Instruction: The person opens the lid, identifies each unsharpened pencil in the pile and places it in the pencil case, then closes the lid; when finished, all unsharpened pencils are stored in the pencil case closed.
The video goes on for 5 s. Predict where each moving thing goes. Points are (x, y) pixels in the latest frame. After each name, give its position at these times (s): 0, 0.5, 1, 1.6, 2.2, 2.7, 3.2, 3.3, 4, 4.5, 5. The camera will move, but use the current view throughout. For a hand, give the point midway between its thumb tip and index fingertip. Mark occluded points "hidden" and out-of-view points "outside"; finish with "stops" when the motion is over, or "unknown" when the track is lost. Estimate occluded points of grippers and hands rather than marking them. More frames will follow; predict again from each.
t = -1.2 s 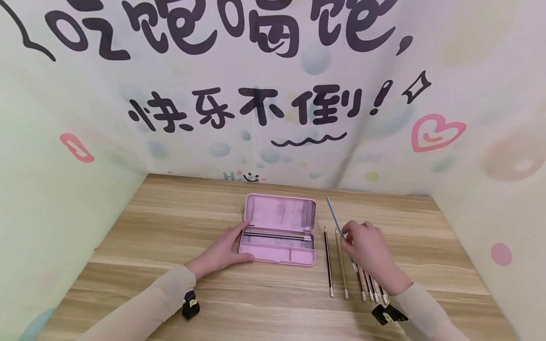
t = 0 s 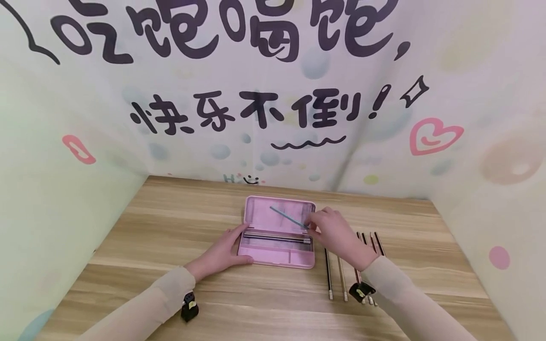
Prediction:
light blue pencil: (299, 224) (285, 235) (275, 239) stops
right hand: (306, 230) (296, 239) (286, 243) (283, 243) (285, 242) (297, 241) (325, 245) (333, 247) (353, 264) stops

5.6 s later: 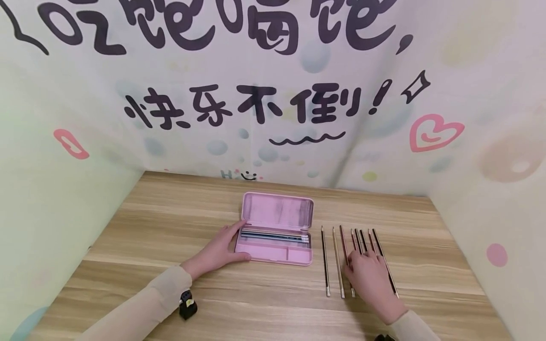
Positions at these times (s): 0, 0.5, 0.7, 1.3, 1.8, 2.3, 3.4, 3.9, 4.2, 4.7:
red pencil: (347, 260) (346, 260) (346, 258) (343, 242) (327, 232) (308, 224) (282, 232) (274, 236) (274, 239) (274, 240)
right hand: (346, 265) (345, 267) (346, 265) (344, 250) (329, 238) (312, 233) (292, 235) (284, 240) stops

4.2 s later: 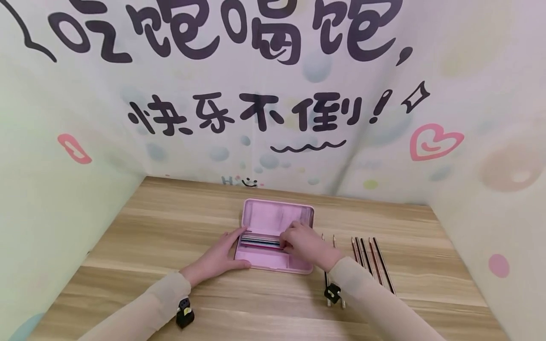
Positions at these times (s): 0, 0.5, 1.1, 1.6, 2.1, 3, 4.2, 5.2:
right hand: (283, 249) (283, 250) (288, 249) (304, 247) (324, 251) (351, 263) (361, 274) (360, 272)

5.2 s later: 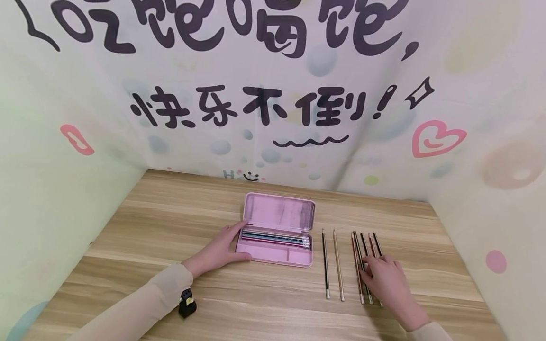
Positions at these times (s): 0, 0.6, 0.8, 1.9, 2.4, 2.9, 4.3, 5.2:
black and silver striped pencil: (363, 267) (360, 266) (360, 266) (349, 245) (314, 231) (287, 235) (275, 236) (275, 235)
right hand: (360, 267) (359, 269) (358, 271) (350, 250) (321, 237) (296, 239) (282, 243) (286, 243)

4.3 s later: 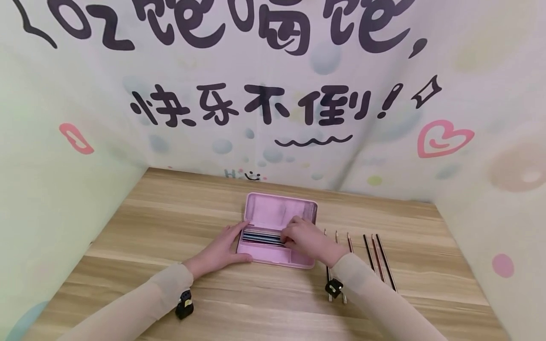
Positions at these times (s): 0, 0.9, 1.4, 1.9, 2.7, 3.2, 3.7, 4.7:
right hand: (284, 244) (288, 244) (289, 243) (304, 241) (335, 246) (351, 252) (365, 259) (372, 270)

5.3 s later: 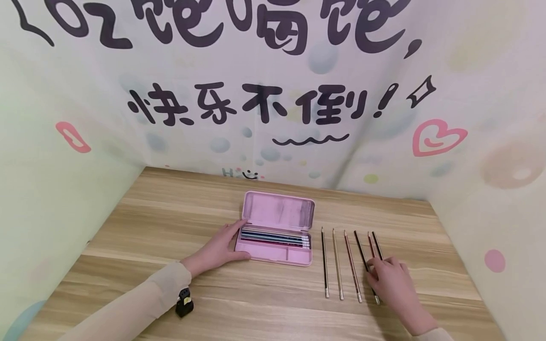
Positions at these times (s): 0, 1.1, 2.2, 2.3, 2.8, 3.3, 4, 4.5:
black pencil: (366, 266) (359, 255) (328, 236) (324, 234) (304, 230) (289, 229) (276, 232) (275, 234)
right hand: (365, 270) (359, 260) (332, 241) (329, 240) (313, 237) (300, 233) (287, 234) (283, 233)

